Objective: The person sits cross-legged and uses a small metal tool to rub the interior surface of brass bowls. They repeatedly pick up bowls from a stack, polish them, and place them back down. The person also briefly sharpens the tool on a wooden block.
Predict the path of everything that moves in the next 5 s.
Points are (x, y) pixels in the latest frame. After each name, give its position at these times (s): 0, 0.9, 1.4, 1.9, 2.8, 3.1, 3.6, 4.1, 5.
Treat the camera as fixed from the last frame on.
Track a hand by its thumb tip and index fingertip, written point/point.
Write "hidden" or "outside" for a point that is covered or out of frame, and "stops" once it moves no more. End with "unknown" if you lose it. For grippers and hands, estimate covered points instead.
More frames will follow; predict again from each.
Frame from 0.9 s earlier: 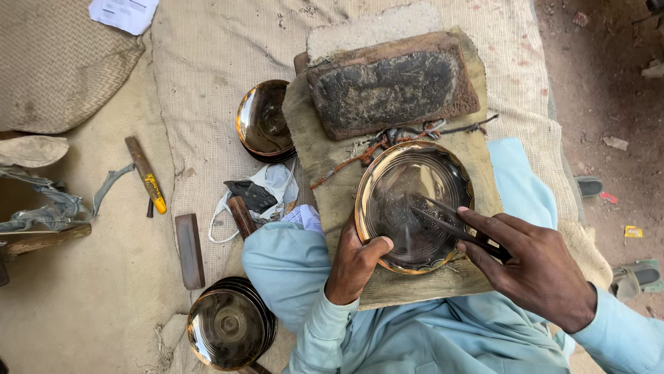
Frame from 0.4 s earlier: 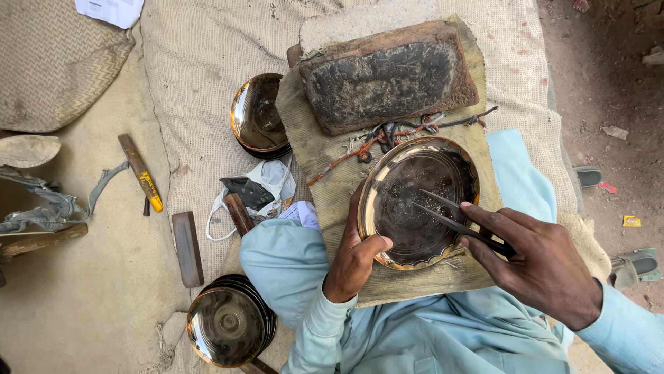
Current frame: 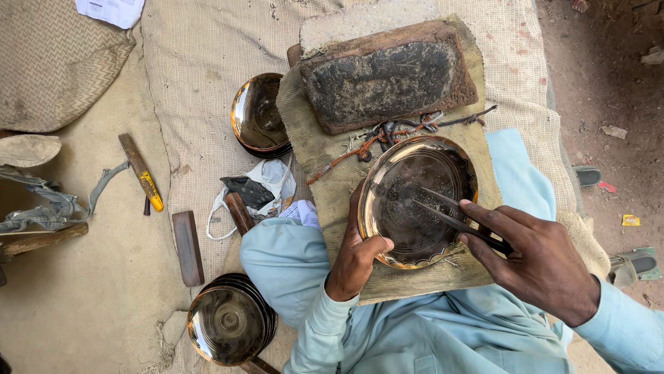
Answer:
metal divider compass: (465, 221) (432, 201) (415, 187) (425, 207) (437, 211) (396, 190) (477, 213) (457, 221) (464, 215)
shiny brass bowl: (417, 202) (409, 200) (406, 199) (405, 200) (408, 197) (397, 201) (205, 345) (223, 320) (223, 320)
shiny brass bowl: (262, 112) (262, 112) (262, 112) (262, 112) (262, 112) (262, 112) (262, 112) (262, 112) (216, 204)
left hand: (385, 245)/(377, 177) (392, 241)/(378, 184) (388, 241)/(374, 185) (389, 241)/(386, 193) (390, 241)/(380, 187) (375, 235)/(366, 190) (174, 355)/(166, 350) (231, 186)/(211, 185) (231, 241)/(218, 216)
right hand: (463, 245)/(460, 197) (478, 210)/(461, 198) (453, 193)/(434, 168) (439, 215)/(457, 214) (469, 235)/(436, 204) (459, 205)/(473, 182) (475, 240)/(448, 211) (446, 245)/(448, 213) (455, 236)/(463, 206)

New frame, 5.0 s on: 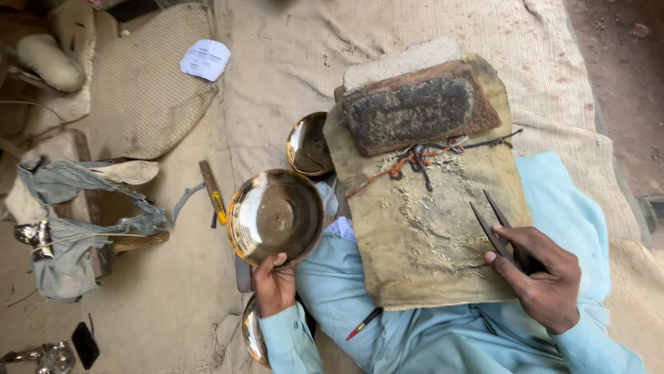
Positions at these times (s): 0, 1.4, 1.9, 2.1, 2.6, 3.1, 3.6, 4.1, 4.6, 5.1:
metal divider compass: (502, 237) (501, 257) (498, 241) (477, 225) (483, 219) (479, 234) (450, 228) (474, 247) (440, 224) (478, 258)
shiny brass bowl: (275, 218) (446, 222) (451, 222) (447, 223) (443, 223) (444, 228) (444, 225) (445, 221) (432, 225) (266, 336)
left hand: (284, 254)/(274, 232) (425, 276)/(407, 213) (431, 276)/(411, 213) (432, 274)/(405, 213) (432, 273)/(404, 212) (432, 276)/(410, 213) (433, 272)/(407, 211) (431, 269)/(407, 209) (415, 264)/(393, 216) (232, 353)/(230, 346)
right hand: (493, 257)/(500, 227) (500, 276)/(497, 237) (510, 265)/(497, 229) (514, 237)/(476, 218) (506, 247)/(487, 206) (515, 243)/(514, 229) (459, 242)/(460, 229) (506, 278)/(472, 242) (503, 234)/(515, 214) (496, 284)/(449, 254)

